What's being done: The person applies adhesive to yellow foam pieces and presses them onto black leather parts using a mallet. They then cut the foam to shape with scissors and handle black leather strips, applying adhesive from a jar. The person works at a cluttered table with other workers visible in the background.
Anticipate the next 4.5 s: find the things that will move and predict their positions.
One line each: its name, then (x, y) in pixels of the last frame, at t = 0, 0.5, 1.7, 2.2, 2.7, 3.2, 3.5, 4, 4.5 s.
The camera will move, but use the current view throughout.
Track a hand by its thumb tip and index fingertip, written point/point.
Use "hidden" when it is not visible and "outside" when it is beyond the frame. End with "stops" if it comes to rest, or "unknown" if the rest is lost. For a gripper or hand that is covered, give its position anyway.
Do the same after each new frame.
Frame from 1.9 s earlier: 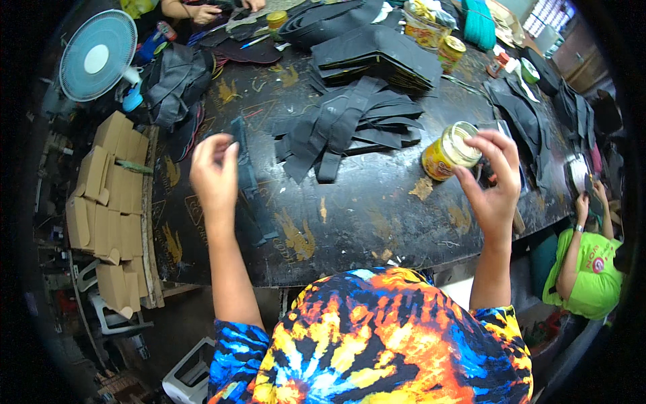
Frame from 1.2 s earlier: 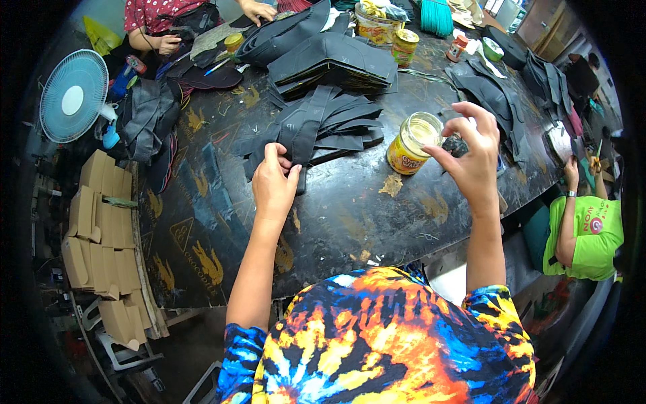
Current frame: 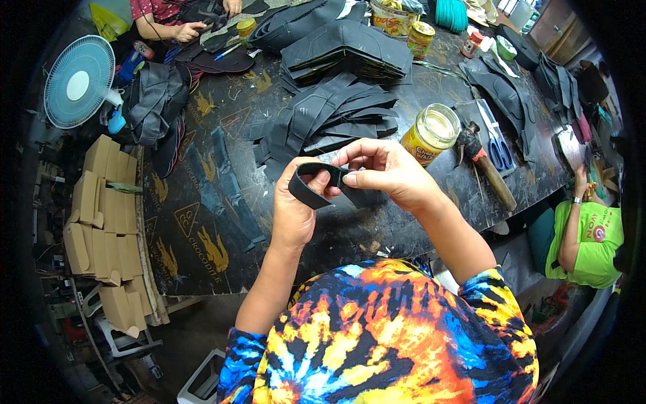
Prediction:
black leather strip: (325, 172) (316, 169) (322, 179) (321, 175) (308, 172) (167, 195) (195, 218) (197, 212) (197, 212)
black leather strip: hidden hidden hidden hidden hidden (291, 132) (291, 132) (313, 108) (309, 153)
left hand: (324, 171)/(323, 164) (311, 169)/(312, 167) (322, 183)/(313, 171) (321, 181)/(310, 167) (311, 175)/(304, 162) (175, 187)/(163, 168) (197, 225)/(179, 216) (298, 131)/(287, 118) (290, 146)/(297, 133)
right hand: (345, 181)/(336, 164) (344, 181)/(336, 170) (349, 191)/(333, 167) (349, 185)/(343, 167) (352, 185)/(334, 170) (348, 198)/(335, 164) (359, 197)/(351, 162) (441, 159)/(453, 128) (439, 146)/(456, 131)

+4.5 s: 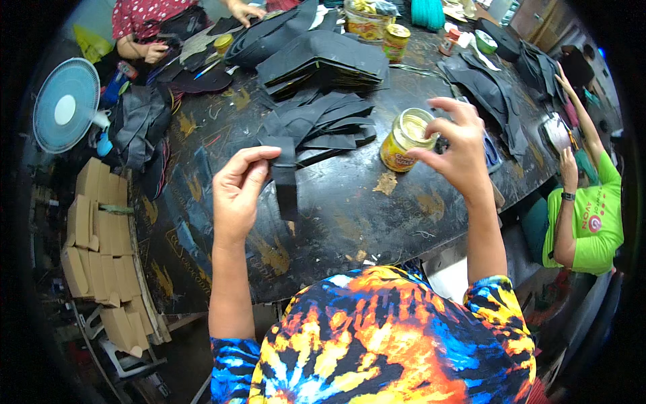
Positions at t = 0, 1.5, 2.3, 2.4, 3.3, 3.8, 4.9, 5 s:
black leather strip: (284, 172) (309, 178) (298, 185) (299, 185) (299, 180) (285, 182) (177, 247) (175, 237)
left hand: (268, 164)/(274, 151) (301, 181)/(304, 170) (310, 196)/(304, 183) (310, 196)/(304, 184) (304, 189)/(303, 182) (297, 187)/(297, 189) (168, 244)/(164, 239) (164, 223)/(160, 217)
right hand: (418, 151)/(435, 134) (335, 191)/(330, 171) (334, 205)/(328, 172) (334, 205)/(329, 176) (338, 196)/(326, 185) (333, 193)/(320, 176) (405, 165)/(409, 133) (416, 159)/(423, 125)

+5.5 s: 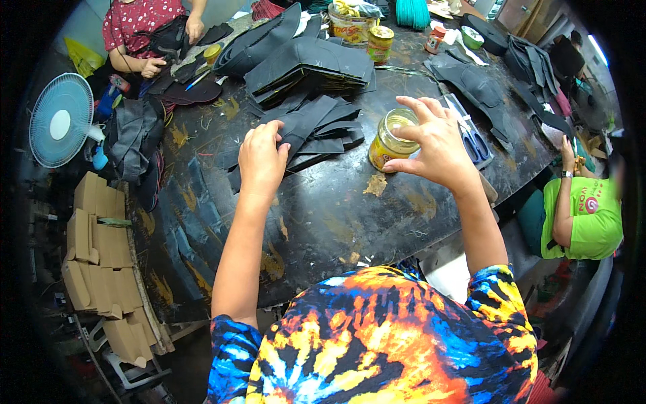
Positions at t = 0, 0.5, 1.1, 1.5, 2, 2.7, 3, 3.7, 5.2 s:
black leather strip: (298, 126) (302, 129) (321, 196) (311, 185) (309, 185) (310, 190) (309, 190) (295, 192) (298, 188)
left hand: (285, 145)/(279, 126) (287, 155)/(285, 148) (310, 190)/(313, 185) (309, 190)/(299, 176) (309, 194)/(297, 180) (279, 181)/(278, 183) (284, 189)/(288, 178) (304, 199)/(292, 182) (296, 192)/(294, 181)
right hand: (394, 166)/(398, 134) (408, 170)/(409, 150) (332, 196)/(327, 121) (323, 198)/(315, 178) (319, 191)/(314, 174) (327, 213)/(319, 165) (325, 206)/(318, 152) (326, 203)/(325, 189) (325, 206)/(323, 191)

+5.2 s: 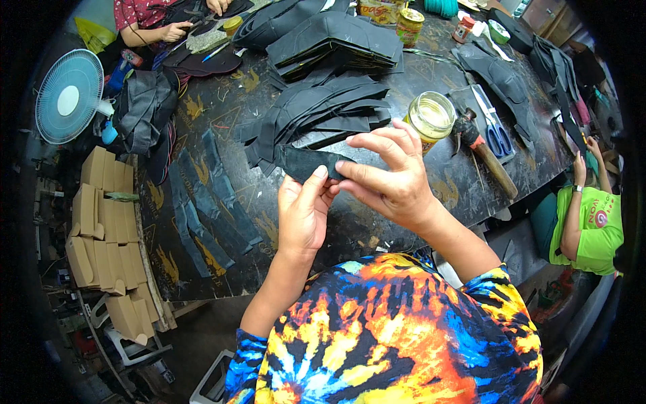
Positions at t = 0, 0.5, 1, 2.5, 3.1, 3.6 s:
black leather strip: (321, 165) (318, 161) (333, 160) (233, 184) (233, 184) (235, 190)
left hand: (319, 169)/(317, 158) (319, 166)/(315, 154) (291, 157)/(291, 163) (224, 186)/(207, 170) (243, 167)/(223, 149) (250, 222)/(234, 205)
right hand: (349, 186)/(349, 169) (350, 179)/(347, 161) (360, 175)/(352, 125) (351, 205)/(340, 151) (372, 191)/(365, 150) (352, 202)/(342, 167)

